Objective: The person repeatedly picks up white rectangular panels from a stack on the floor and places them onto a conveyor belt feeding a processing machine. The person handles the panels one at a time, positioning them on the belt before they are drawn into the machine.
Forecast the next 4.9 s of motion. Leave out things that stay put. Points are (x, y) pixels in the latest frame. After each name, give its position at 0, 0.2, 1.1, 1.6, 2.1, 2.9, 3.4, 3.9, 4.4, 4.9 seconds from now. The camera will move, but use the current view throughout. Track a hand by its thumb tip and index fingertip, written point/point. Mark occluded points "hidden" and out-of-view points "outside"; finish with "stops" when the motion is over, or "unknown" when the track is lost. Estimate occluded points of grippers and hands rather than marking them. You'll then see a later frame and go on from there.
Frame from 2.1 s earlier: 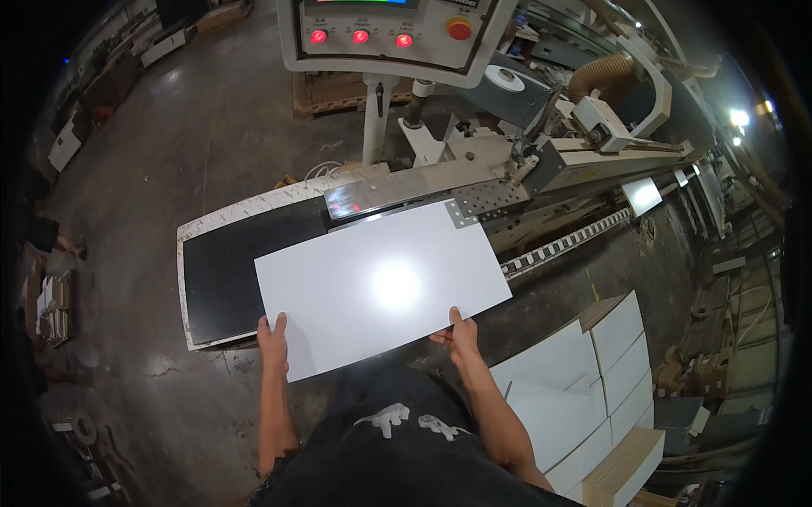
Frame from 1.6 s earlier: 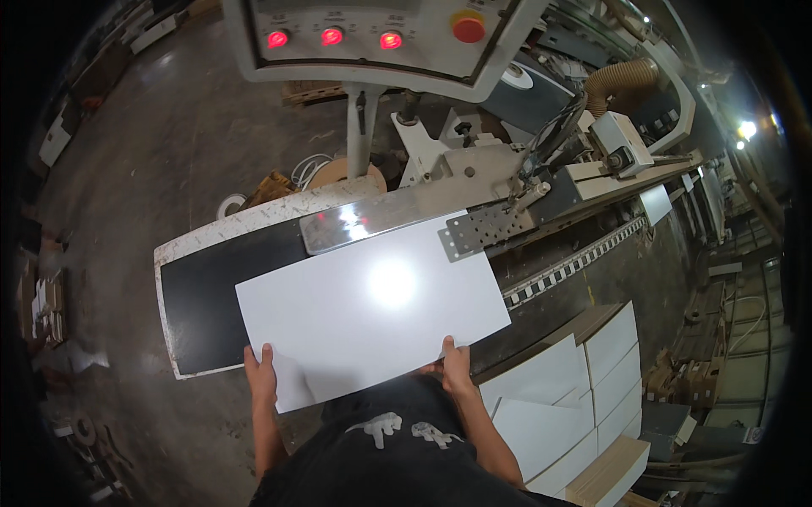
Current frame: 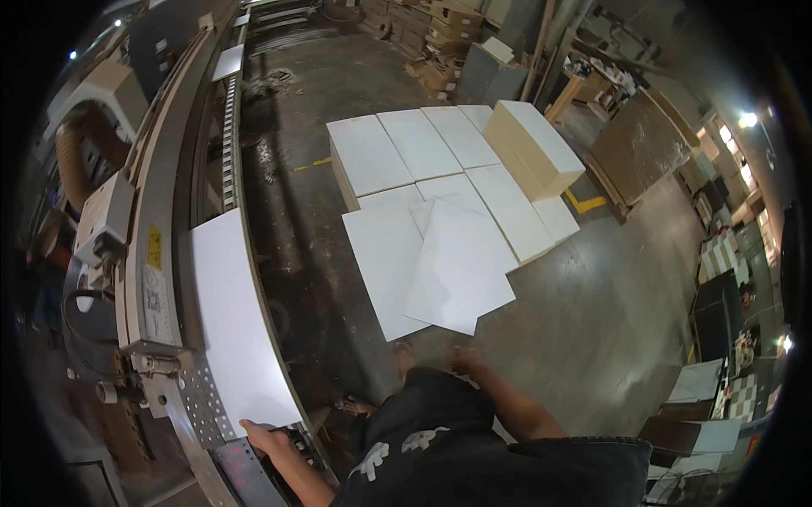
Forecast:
white rectangular panel: (236, 323) (215, 303) (217, 178) stops
white rectangular panel: (454, 266) (454, 266) (456, 263) (430, 263) (350, 460) outside (269, 466) (229, 389) (243, 330) (399, 132)
white rectangular panel: (492, 289) (492, 289) (492, 289) (492, 289) (492, 289) (492, 289) (492, 289) (492, 289) (492, 289) (462, 259)
left hand: (242, 421)/(253, 411) (229, 411)/(235, 407) (399, 321)/(395, 326) (414, 304)/(402, 300) outside outside outside outside (258, 460)/(269, 473) (349, 316)/(322, 311)
right hand: (449, 351)/(450, 357) (479, 351)/(473, 359) (476, 316)/(462, 329) (498, 280)/(468, 284) (385, 357)/(384, 367) (298, 418)/(307, 418) (291, 376)/(298, 376) (264, 337)/(282, 334) (336, 319)/(343, 329) (464, 321)/(459, 337)

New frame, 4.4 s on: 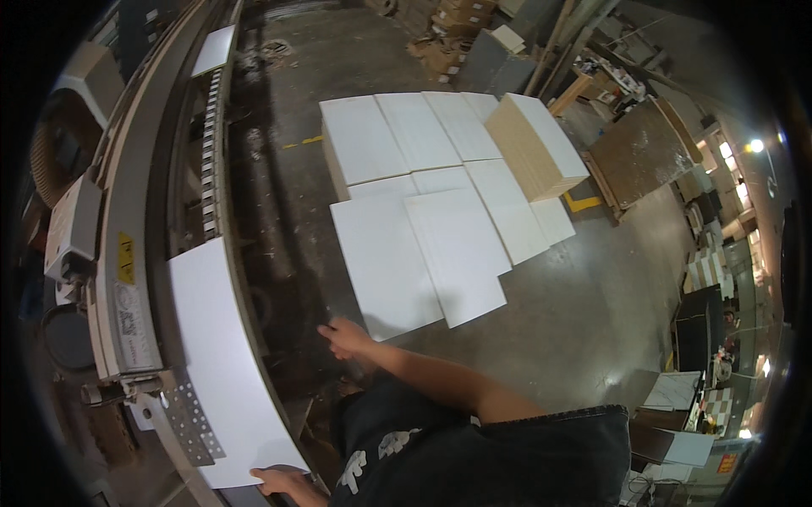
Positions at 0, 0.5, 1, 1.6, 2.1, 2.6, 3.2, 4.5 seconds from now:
white rectangular panel: (226, 368) (232, 14) stops
white rectangular panel: (457, 253) (457, 254) (455, 243) (458, 226) stops
white rectangular panel: (384, 266) (384, 266) (381, 260) (402, 239) stops
stack of white panels: (535, 146) (535, 146) (535, 146) (535, 146) (535, 146) (535, 146) (536, 154) (523, 188)
left hand: (247, 470)/(257, 479) (335, 324)/(307, 317) (352, 288)/(334, 294) (373, 265)/(353, 267) (456, 363)/(446, 371) (521, 216)/(513, 220) (527, 201)/(526, 204) (473, 197)/(473, 200)
right hand: (322, 327)/(329, 336) (453, 323)/(446, 338) (461, 312)/(455, 325) (459, 287)/(455, 296) (544, 302)/(542, 309) (571, 210)/(562, 219) (558, 190)/(549, 195) (518, 251)/(514, 255)

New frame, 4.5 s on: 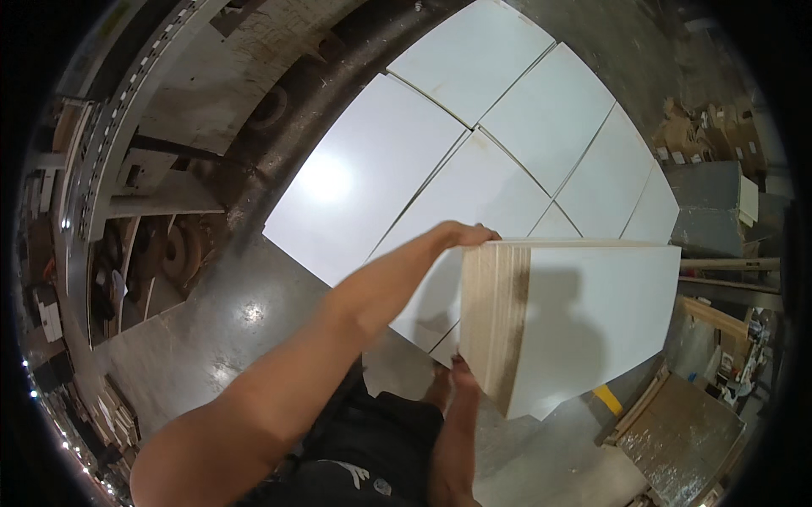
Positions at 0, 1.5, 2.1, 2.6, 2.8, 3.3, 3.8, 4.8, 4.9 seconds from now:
stack of white panels: (565, 317) (421, 279) (408, 275) stops
white rectangular panel: hidden (427, 275) (394, 310) (256, 370) (214, 355) (86, 301) (65, 264) (45, 189) (46, 179)
left hand: (497, 240)/(501, 245) (303, 281)/(276, 256) (298, 329)/(287, 305) (169, 322)/(184, 324) (139, 324)/(152, 325) (98, 330)/(107, 330) (93, 302)/(100, 303) (87, 269)/(92, 271) (88, 263)/(93, 265)
right hand: (475, 352)/(470, 347) (342, 422)/(339, 407) (333, 427)/(356, 417) (448, 421)/(459, 423) (388, 414)/(371, 389) (154, 283)/(164, 271) (104, 213)/(114, 195) (118, 153)/(138, 121) (122, 143)/(143, 111)

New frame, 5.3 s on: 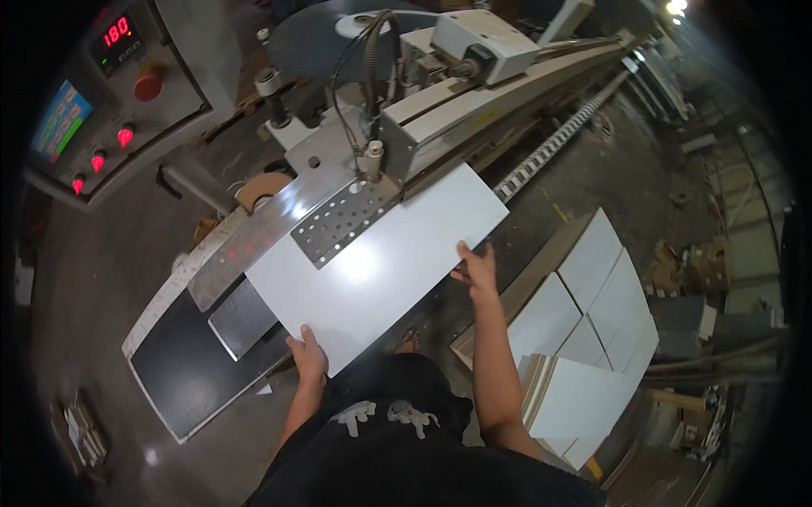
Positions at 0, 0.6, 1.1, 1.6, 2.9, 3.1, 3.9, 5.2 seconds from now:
white rectangular panel: (377, 264) (440, 218) (623, 80) stops
white rectangular panel: (580, 401) (580, 401) (578, 399) (580, 395) (470, 397) (401, 384) (276, 349) (366, 272)
left hand: (305, 325)/(292, 331) (365, 264)/(359, 267) (448, 353)/(448, 347) (532, 386)/(519, 374) (369, 385)/(363, 390) (287, 400)/(294, 406) (226, 403)/(222, 406) (285, 342)/(282, 348)
right hand: (458, 247)/(486, 246) (493, 413)/(497, 419) (525, 418)/(524, 424) (522, 417)/(522, 420) (498, 420)/(488, 414) (465, 402)/(455, 397) (355, 340)/(357, 338) (449, 253)/(447, 260)

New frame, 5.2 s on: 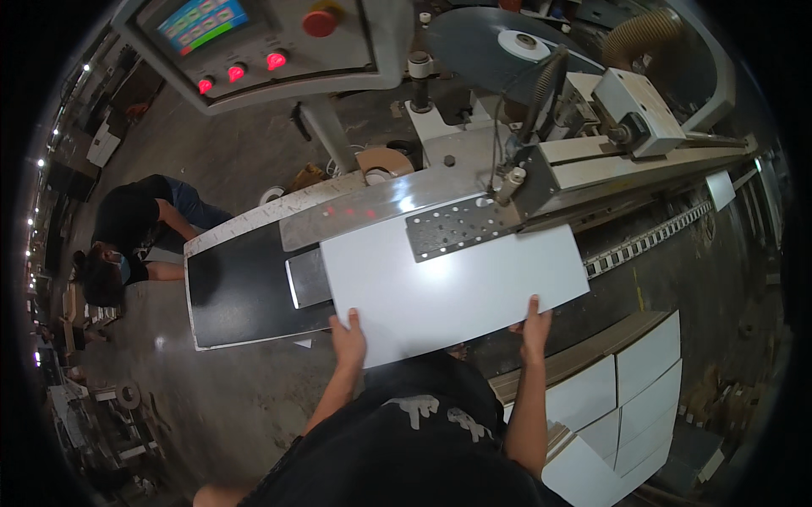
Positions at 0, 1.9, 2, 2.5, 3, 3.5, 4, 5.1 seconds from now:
white rectangular panel: (457, 281) (668, 252) stops
white rectangular panel: (585, 474) (561, 469) (547, 478) (488, 434) (387, 347) (357, 301) (359, 295) (470, 256)
left hand: (351, 310)/(344, 314) (516, 443)/(511, 437) (489, 437)/(482, 432) (434, 397)/(423, 397) (278, 360)/(283, 367) (276, 350)/(275, 355) (275, 335)/(271, 337) (381, 298)/(370, 304)
right hand: (538, 297)/(533, 302) (495, 502)/(502, 504) (507, 494)/(524, 498) (497, 498)/(495, 481) (484, 404)/(477, 397) (463, 327)/(461, 327) (458, 324)/(461, 327) (570, 278)/(564, 280)

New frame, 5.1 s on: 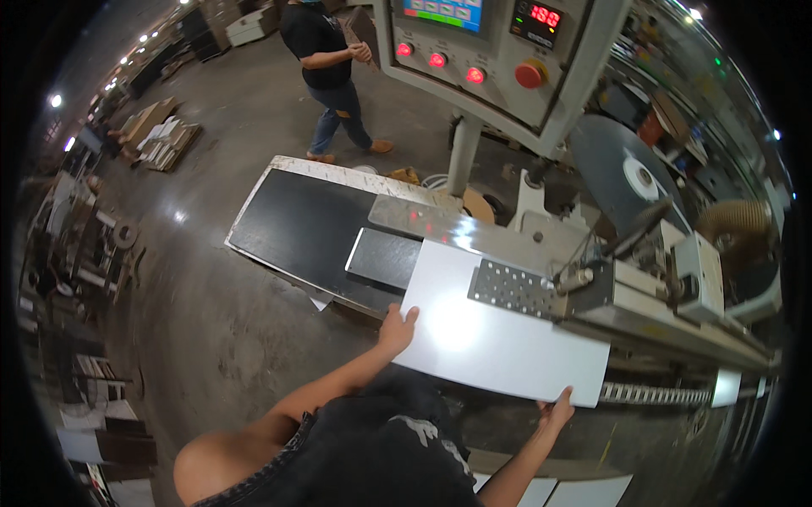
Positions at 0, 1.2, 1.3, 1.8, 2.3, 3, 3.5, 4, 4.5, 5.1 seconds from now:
white rectangular panel: (501, 323) (691, 402) stops
white rectangular panel: hidden outside outside outside outside outside (309, 365) (290, 287) (333, 259) (510, 319)
left hand: (416, 308)/(401, 308) (347, 499)/(355, 499) (355, 494)/(361, 493) outside/(390, 500) (418, 503)/(411, 500) (406, 423)/(401, 417) (276, 280)/(279, 294) (286, 274)/(285, 277) (298, 269)/(294, 268) (350, 288)/(347, 281)
right hand: (569, 387)/(562, 387) (415, 492)/(401, 488) outside/(399, 504) outside outside outside/(398, 497) (397, 412)/(395, 410) (407, 368)/(410, 371) (417, 367)/(452, 374) (486, 385)/(516, 392)

